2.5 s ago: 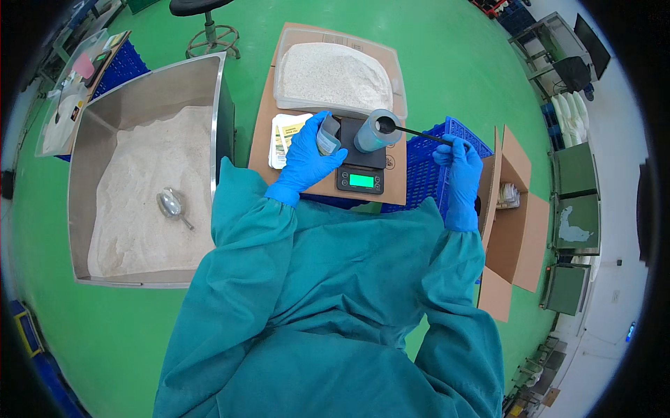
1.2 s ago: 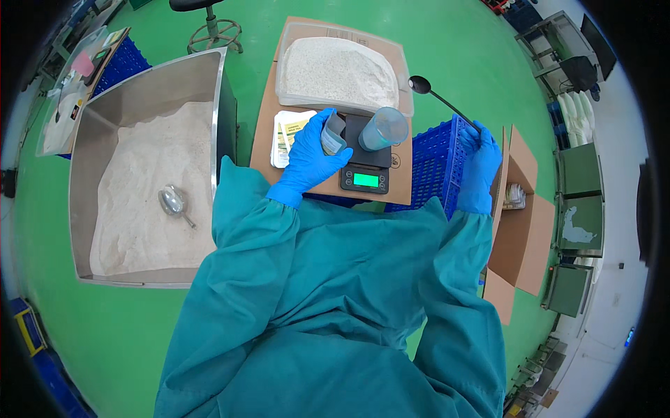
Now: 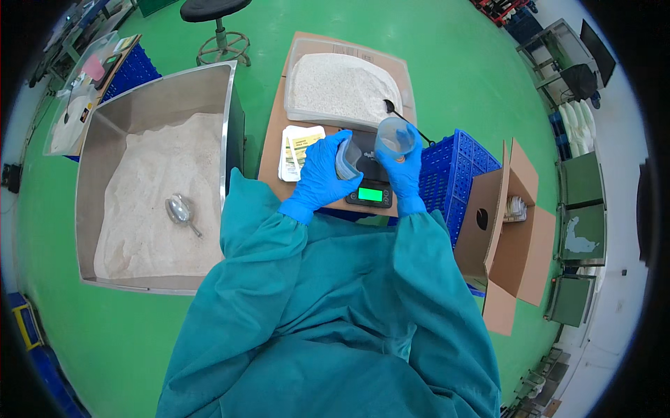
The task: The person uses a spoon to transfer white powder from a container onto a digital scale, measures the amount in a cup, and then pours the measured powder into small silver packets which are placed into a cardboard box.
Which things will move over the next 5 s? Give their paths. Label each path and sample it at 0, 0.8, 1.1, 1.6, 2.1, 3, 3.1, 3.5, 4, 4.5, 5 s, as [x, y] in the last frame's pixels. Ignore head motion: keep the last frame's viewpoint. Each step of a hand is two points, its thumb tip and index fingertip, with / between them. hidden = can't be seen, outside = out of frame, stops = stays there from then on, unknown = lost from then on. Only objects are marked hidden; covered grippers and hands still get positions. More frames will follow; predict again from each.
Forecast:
translucent blue plastic cup: [395, 140] [386, 165] [388, 168] [387, 165] [384, 164] [398, 153] [401, 139] [408, 97] [415, 109] [375, 153] [366, 152]
silver packet with yellow-green label: [348, 159] [362, 168] [368, 173] [370, 171] [370, 170] [359, 163] [345, 151] [329, 139] [345, 148] [359, 160] [358, 160]
left hand: [358, 175]/[346, 133] [366, 183]/[358, 142] [371, 189]/[362, 146] [378, 190]/[363, 146] [377, 192]/[362, 144] [369, 183]/[351, 138] [359, 171]/[339, 128] [345, 154]/[314, 119] [357, 164]/[332, 122] [369, 177]/[350, 133] [369, 176]/[348, 134]
right hand: [376, 152]/[409, 126] [400, 186]/[398, 132] [411, 185]/[389, 135] [418, 181]/[388, 131] [418, 170]/[379, 132] [395, 175]/[424, 118] [398, 156]/[429, 109] [395, 105]/[430, 84] [411, 131]/[434, 86] [404, 169]/[367, 124] [402, 168]/[360, 118]

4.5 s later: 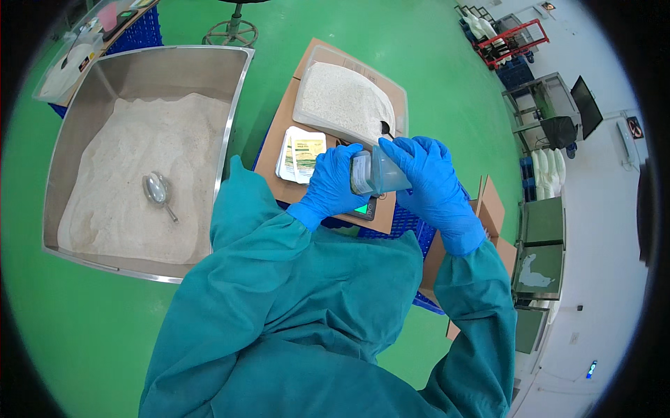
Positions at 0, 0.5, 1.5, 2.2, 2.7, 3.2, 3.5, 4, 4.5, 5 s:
silver packet with yellow-green label: [361, 172] [362, 172] [333, 154] [328, 248] [328, 270] [330, 287] [331, 289] [332, 294] [330, 266] [342, 281]
left hand: [366, 190]/[359, 147] [367, 189]/[359, 147] [349, 169]/[329, 130] [368, 277]/[356, 223] [370, 312]/[373, 286] [371, 316]/[381, 296] [362, 316]/[375, 294] [363, 310]/[377, 294] [371, 306]/[373, 278] [375, 315]/[380, 289]
right hand: [405, 187]/[385, 143] [404, 186]/[383, 137] [371, 173]/[408, 152] [332, 285]/[340, 257] [349, 300]/[345, 285] [350, 297]/[345, 286] [350, 297]/[344, 293] [346, 297]/[344, 285] [341, 300]/[339, 278] [402, 317]/[400, 307]

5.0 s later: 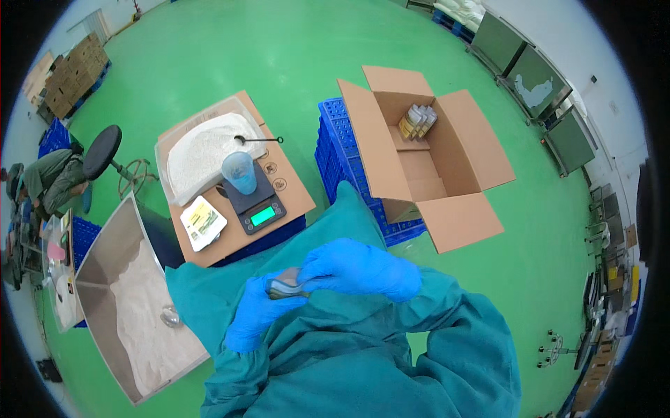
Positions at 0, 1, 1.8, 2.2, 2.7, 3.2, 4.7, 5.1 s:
silver packet with yellow-green label: [286, 284] [402, 125] [401, 116] [399, 117] [401, 120] [395, 121] hidden hidden
silver packet with yellow-green label: [203, 219] [203, 219] [203, 219] [203, 219] [203, 219] [203, 219] [241, 267] [255, 280]
left hand: [302, 301]/[296, 274] [250, 268]/[243, 262] [249, 268]/[244, 263] [244, 271]/[239, 269] [247, 271]/[243, 269] [227, 247]/[220, 256] [237, 281]/[233, 282] [270, 313]/[244, 268]
right hand: [311, 290]/[304, 281] [403, 118]/[407, 116] [397, 113]/[404, 109] [402, 113]/[402, 113] [408, 112]/[413, 111] [401, 62]/[400, 60] [256, 276]/[242, 273] [271, 283]/[258, 274]

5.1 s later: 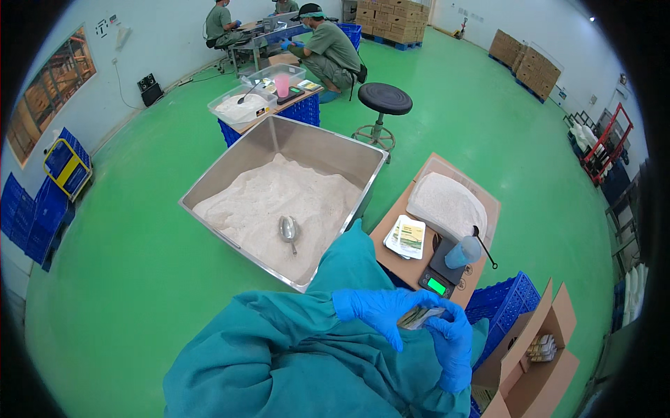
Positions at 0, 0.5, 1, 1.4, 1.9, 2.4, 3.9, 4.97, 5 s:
black long-handled spoon: [485, 248] [485, 248] [485, 248] [485, 248] [485, 248] [485, 248] [480, 241] [500, 256] [498, 260]
silver packet with yellow-green label: [420, 317] [408, 339] [403, 345] [408, 328] [412, 327] [424, 273] [419, 213] stops
left hand: [405, 341]/[433, 306] [391, 360]/[416, 337] [382, 371]/[409, 339] [398, 338]/[417, 303] [401, 334]/[423, 302] [421, 286]/[431, 254] [433, 222]/[427, 194] stops
right hand: [421, 329]/[427, 318] [413, 361]/[413, 352] [410, 364]/[414, 348] [418, 337]/[414, 330] [405, 339]/[399, 331] [447, 288]/[441, 283] [500, 259]/[494, 255] [519, 284]/[513, 278] [518, 288]/[511, 282]

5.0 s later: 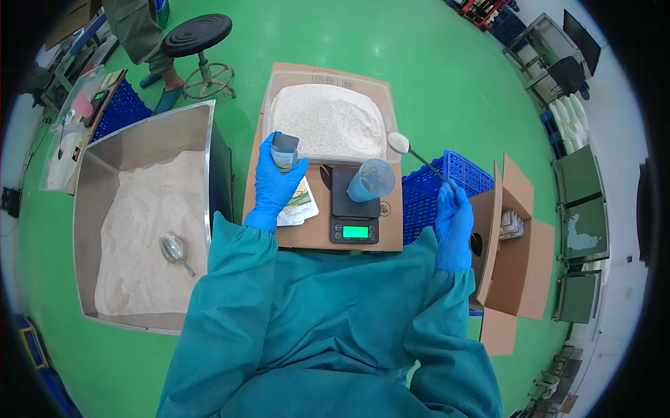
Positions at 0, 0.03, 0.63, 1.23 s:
black long-handled spoon: [422, 161] [422, 166] [392, 203] [398, 131]
right hand: [462, 187]/[449, 180] [462, 193]/[449, 186] [416, 235]/[414, 225] [413, 139]/[411, 133]

